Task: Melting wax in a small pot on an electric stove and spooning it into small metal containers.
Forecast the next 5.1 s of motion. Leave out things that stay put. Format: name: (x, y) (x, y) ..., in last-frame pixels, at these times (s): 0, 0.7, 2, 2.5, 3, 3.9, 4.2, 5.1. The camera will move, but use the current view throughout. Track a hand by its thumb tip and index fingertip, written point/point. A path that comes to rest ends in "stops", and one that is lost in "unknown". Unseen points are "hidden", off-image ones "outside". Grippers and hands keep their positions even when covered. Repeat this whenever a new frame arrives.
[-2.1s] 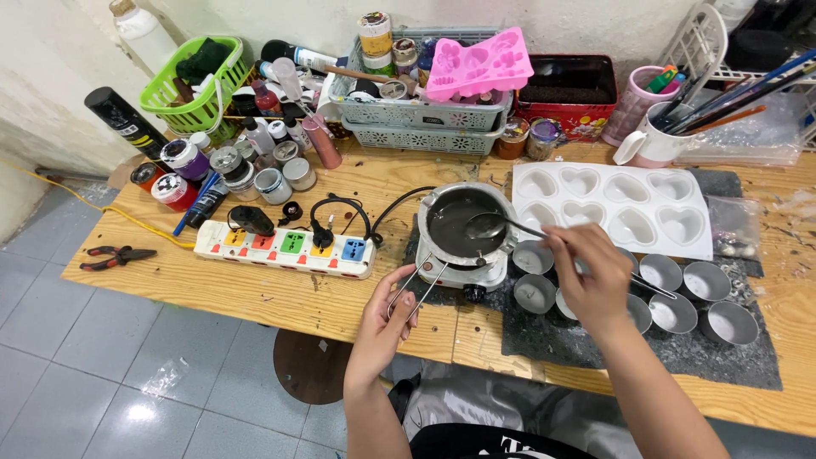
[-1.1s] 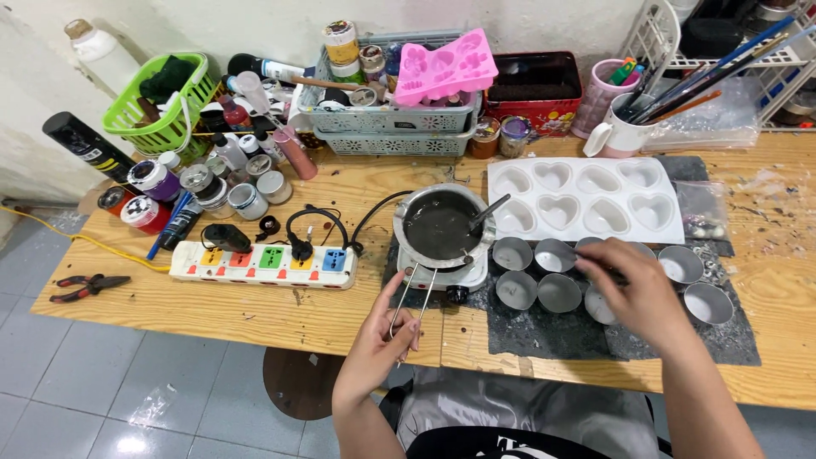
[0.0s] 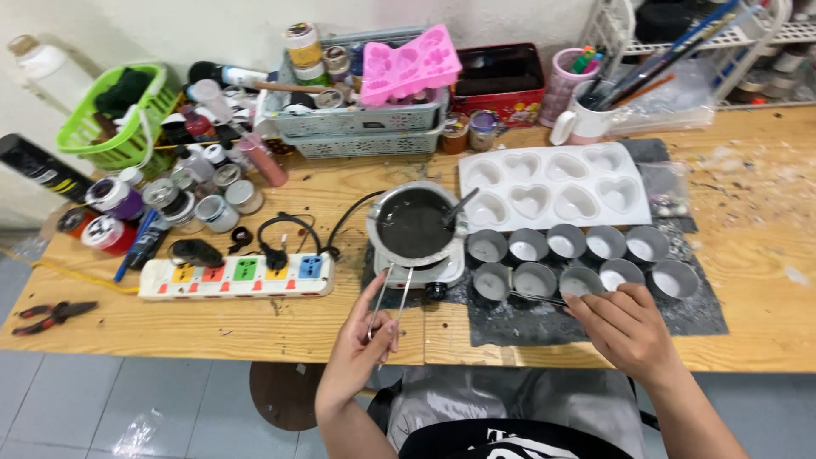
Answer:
metal spoon: (458, 207) (458, 207) (458, 207) (458, 207) (458, 207) (458, 207) (458, 207) (447, 190)
metal tweezers: (546, 300) (745, 282) (673, 286) (643, 263) (486, 206) (533, 262) (517, 260) (517, 260)
small round metal cup: (580, 283) (580, 283) (580, 283) (580, 283) (438, 221) (415, 233) stops
left hand: (394, 325)/(382, 276) (400, 319)/(388, 273) (402, 318)/(389, 273) (399, 320)/(388, 273) (410, 330)/(398, 278) (416, 339)/(411, 287) (400, 335)/(399, 286) (351, 299)/(361, 276)
right hand: (572, 310)/(570, 294) (767, 300)/(772, 299) (667, 286)/(669, 283) (626, 265)/(629, 252) (485, 201)/(485, 188) (528, 266)/(535, 255) (518, 237)/(524, 219) (489, 155)/(480, 160)

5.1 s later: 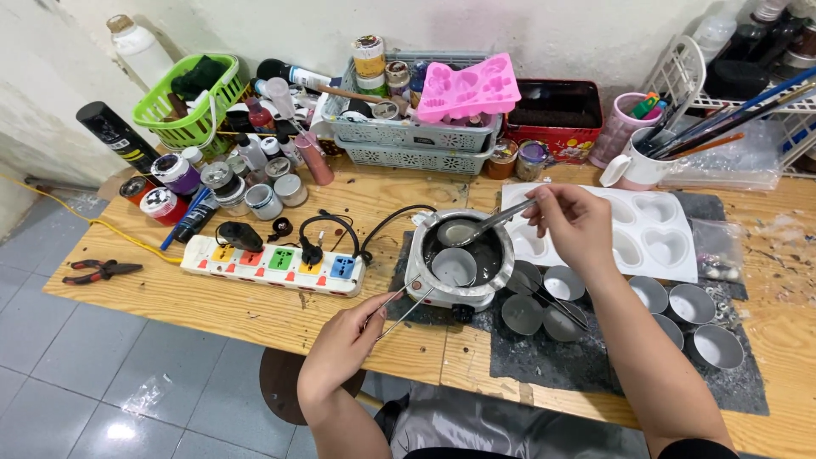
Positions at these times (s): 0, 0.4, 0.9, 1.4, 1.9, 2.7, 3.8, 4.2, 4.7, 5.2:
metal spoon: (492, 221) (502, 218) (500, 222) (506, 209) (494, 222) (499, 208) (534, 199) (537, 206) (550, 229) (558, 228)
left hand: (383, 315)/(395, 293) (384, 312)/(395, 292) (382, 308)/(393, 289) (380, 302)/(390, 288) (380, 303)/(390, 288) (395, 281)/(380, 260) stops
right hand: (540, 193)/(530, 196) (546, 207)/(538, 200) (519, 209)/(511, 208) (558, 199)/(551, 196) (514, 236)/(507, 224) (544, 226)/(528, 217) (598, 191)/(582, 194) (603, 209)/(587, 208) (621, 232)/(606, 231) (623, 243)/(608, 238)

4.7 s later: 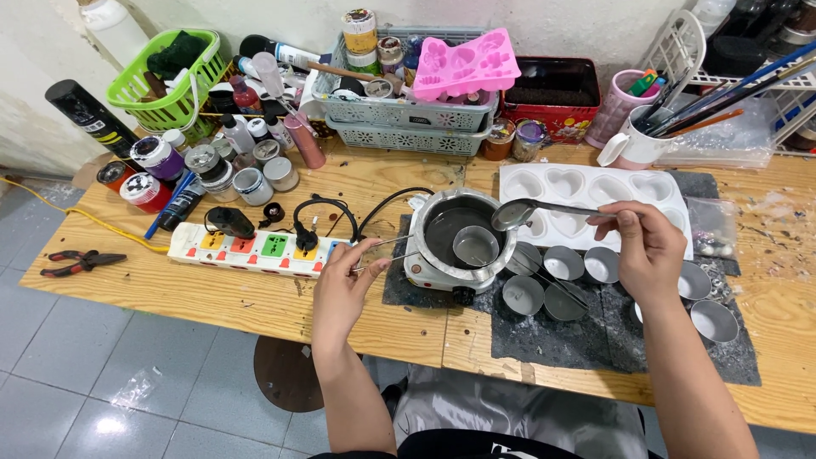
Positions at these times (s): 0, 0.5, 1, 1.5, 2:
metal spoon: (551, 208) (559, 206) (543, 212) stops
right hand: (622, 210)/(606, 209) (625, 221)/(609, 217) (596, 245)/(585, 236) (578, 243)/(566, 233) (573, 242)/(564, 228)

